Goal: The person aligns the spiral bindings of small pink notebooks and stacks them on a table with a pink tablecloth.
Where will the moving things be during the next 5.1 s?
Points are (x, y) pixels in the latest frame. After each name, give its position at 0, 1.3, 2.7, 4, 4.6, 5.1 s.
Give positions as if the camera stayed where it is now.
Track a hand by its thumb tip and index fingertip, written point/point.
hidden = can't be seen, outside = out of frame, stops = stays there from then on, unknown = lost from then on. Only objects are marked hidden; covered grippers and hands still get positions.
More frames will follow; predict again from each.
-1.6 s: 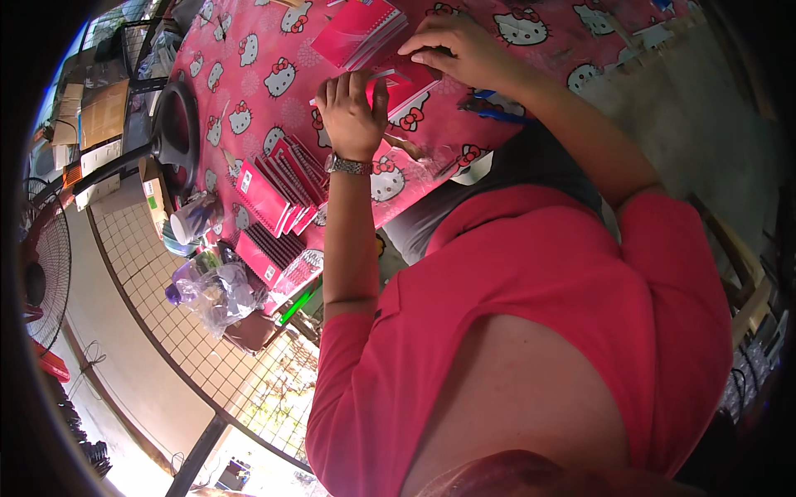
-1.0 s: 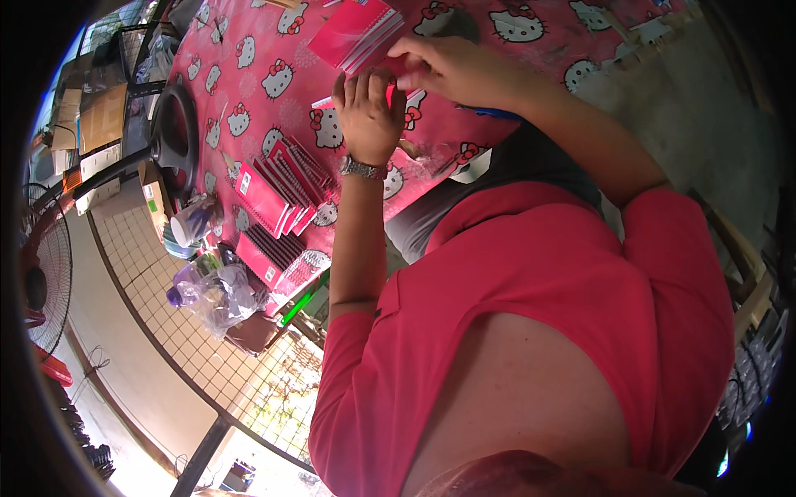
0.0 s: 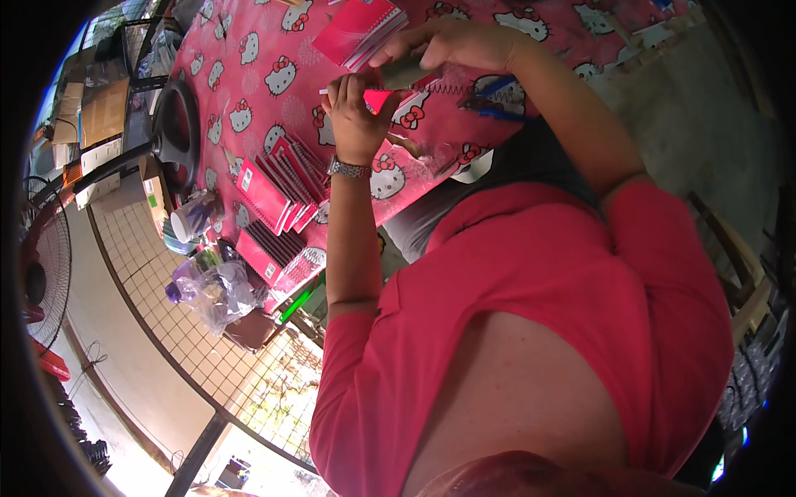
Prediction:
dark green stone-like pad: (404, 71) (433, 28) (458, 28) stops
blue-handled pliers: (486, 101) (486, 101) (369, 114) (511, 87) stops
small pink notebook: (371, 97) (380, 80) (376, 64) (269, 190) hidden hidden
thick bunch of pink spiral notebooks: (274, 191) (274, 191) (274, 191) (274, 191) (293, 189) (295, 177)
black spiral coil: (433, 89) (374, 73) (363, 58) hidden hidden hidden
left hand: (399, 93)/(376, 78) (363, 85)/(349, 80) (349, 99)/(343, 95) (263, 167)/(255, 170) (266, 177)/(261, 181) (262, 157)/(281, 161)
right hand: (421, 67)/(400, 67) (427, 43)/(421, 25) (387, 121)/(365, 93) (437, 393)/(404, 403) (303, 179)/(308, 173) (286, 162)/(306, 165)

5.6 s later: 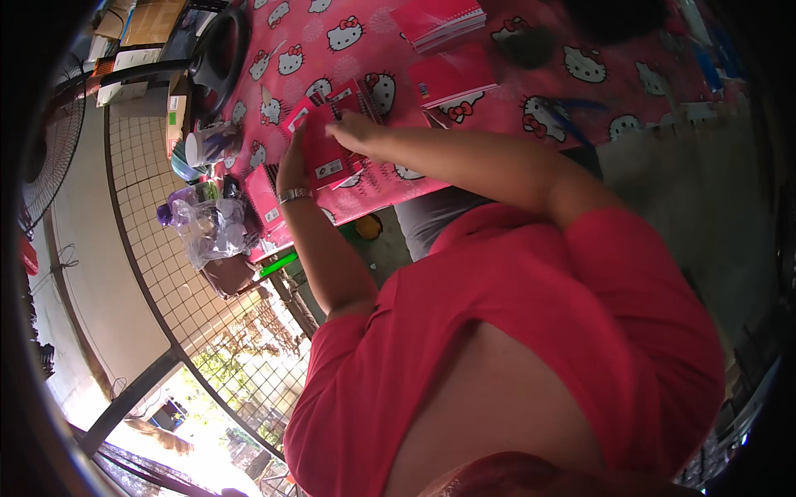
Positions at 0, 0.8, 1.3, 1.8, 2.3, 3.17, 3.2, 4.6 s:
thick bunch of pink spiral notebooks: (322, 147) (458, 44) (472, 38) outside outside (246, 201) (246, 201) (258, 199)
left hand: (300, 123)/(311, 127) (482, 72)/(424, 17) (493, 72)/(443, 31) outside outside (233, 188)/(246, 187) (232, 190)/(245, 187) (348, 129)/(357, 113)
right hand: (322, 131)/(333, 128) (467, 76)/(474, 10) (474, 82)/(483, 23) outside (467, 4)/outside (252, 196)/(271, 186) (251, 200)/(273, 190) (493, 38)/(505, 25)

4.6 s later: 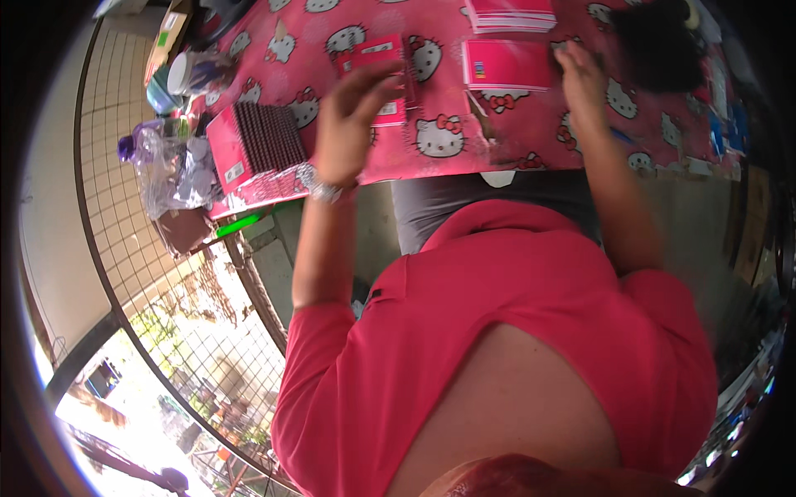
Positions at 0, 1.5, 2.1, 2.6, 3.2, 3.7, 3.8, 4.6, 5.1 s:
thin bunch of pink spiral notebooks: (379, 77) outside outside outside (198, 165) (213, 156) (213, 157) (215, 150) (215, 150)
left hand: (389, 84)/(399, 71) outside outside outside (190, 172)/(194, 154) (206, 159)/(207, 151) (205, 158)/(207, 152) (269, 182)/(219, 197) (252, 176)/(258, 199)
right hand: (551, 46)/(559, 37) (563, 10)/outside outside outside (654, 457)/(663, 466) (642, 435)/(641, 458) (625, 458)/(627, 468) (532, 95)/(509, 82) (539, 99)/(516, 85)

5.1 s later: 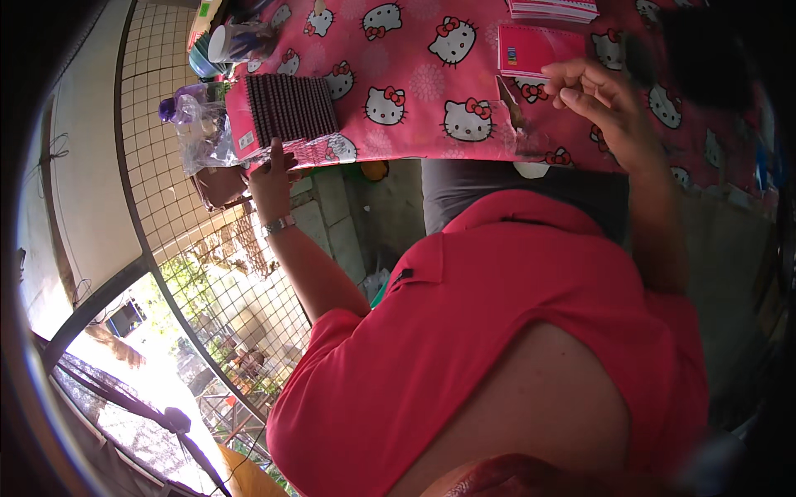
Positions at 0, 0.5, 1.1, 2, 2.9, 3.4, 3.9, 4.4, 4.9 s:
short stack of unbound pink notebooks: (541, 51) (541, 51) (541, 51) (541, 51) (549, 80) (579, 104) stops
small pink notebook: hidden hidden hidden hidden hidden (528, 99) (551, 87) (540, 96) (538, 99)
black spiral coil: hidden hidden hidden hidden hidden hidden (600, 109) (592, 120) (590, 131)
left hand: (284, 141)/(289, 162) (298, 150)/(299, 156) (267, 157)/(272, 166) (335, 149)/(353, 153) (524, 84)/(522, 84) (544, 124)/(552, 112) (550, 95)/(557, 83) (556, 108)/(557, 93) (568, 128)/(573, 111)
right hand: (566, 94)/(545, 76) (584, 76)/(568, 55) (647, 50)/(663, 45) (687, 64)/(679, 58) (565, 67)/(575, 53) (580, 56)/(579, 46) (605, 116)/(598, 94) (597, 127)/(586, 109) (591, 128)/(590, 110)

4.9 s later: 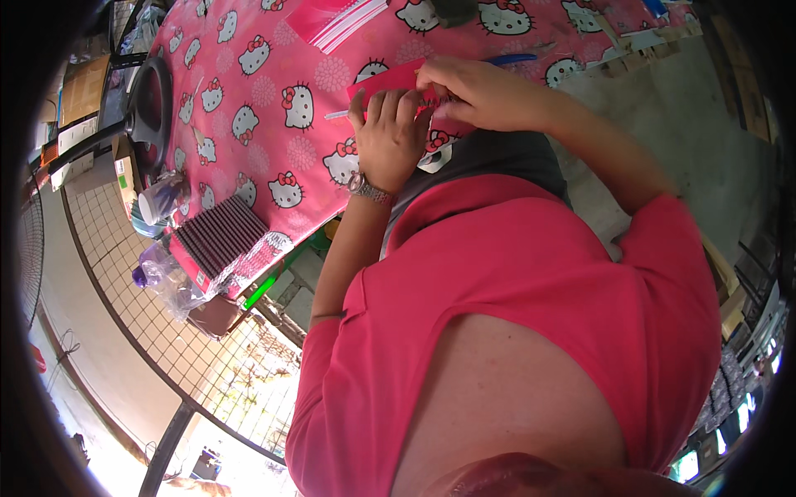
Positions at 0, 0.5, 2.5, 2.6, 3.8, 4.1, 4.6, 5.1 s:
dark green stone-like pad: (453, 10) (426, 71) (348, 48) (365, 43) (377, 43) stops
blue-handled pliers: (510, 60) (510, 60) (510, 60) (510, 60) (510, 60) (464, 75) (367, 121) (370, 118)
small pink notebook: (379, 108) (368, 114) (379, 86) (382, 82) (361, 97) (373, 68) stops
black spiral coil: (435, 102) (439, 113) (380, 81) (383, 78) (369, 65) stops
left hand: (424, 111)/(415, 95) (402, 114)/(388, 99) (357, 95)/(345, 84) (357, 94)/(344, 84) (364, 96)/(349, 91) (344, 96)/(347, 98) (354, 96)/(347, 93) (332, 114)/(323, 106)
right hand: (434, 98)/(423, 84) (439, 76)/(409, 67) (352, 29)/(358, 31) (356, 26)/(364, 25) (387, 102)/(382, 89) (456, 60)/(458, 30) (391, 124)/(384, 94) (381, 118)/(379, 105)

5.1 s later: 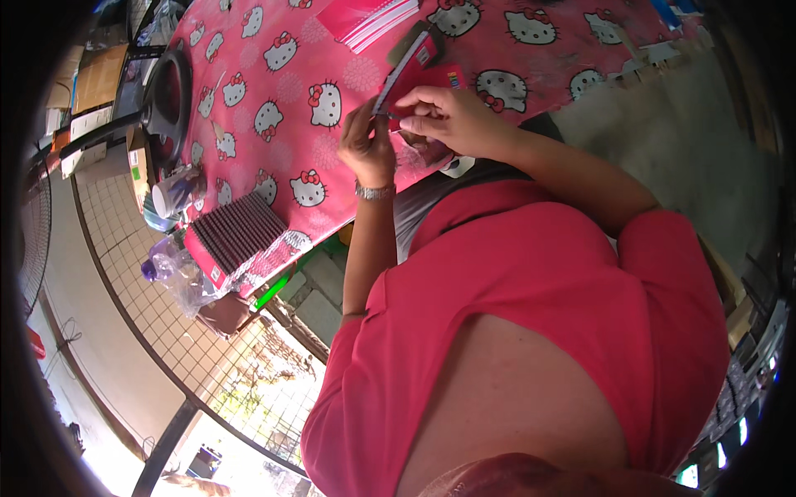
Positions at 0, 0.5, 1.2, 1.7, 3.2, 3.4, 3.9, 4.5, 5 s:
dark green stone-like pad: (410, 45) (410, 45) (410, 45) (410, 45) (409, 53) (427, 22) (430, 46) (440, 84) (424, 67)
blue-handled pliers: (420, 114) (544, 54) stops
small pink notebook: (404, 72) (305, 145) stops
small pink notebook: hidden hidden (404, 97) (404, 98) (401, 105) (395, 112) (399, 115) (403, 115) (410, 111)
black spiral coil: (400, 68) (319, 137) stops
black spiral coil: hidden hidden hidden (441, 84) (447, 102) (445, 106) (449, 113) (448, 108) (418, 105)
left hand: (361, 113)/(352, 105) (405, 125)/(396, 105) (397, 104)/(397, 91) (413, 99)/(407, 87) (414, 105)/(399, 91) (413, 113)/(395, 98) (420, 119)/(401, 103) (422, 116)/(404, 98) (401, 111)/(387, 94)
right hand: (413, 120)/(410, 107) outside outside (444, 80)/(427, 74) (416, 65)/(408, 39) (427, 31)/(420, 10) (451, 62)/(433, 50) (439, 102)/(434, 97) (429, 90)/(420, 74)

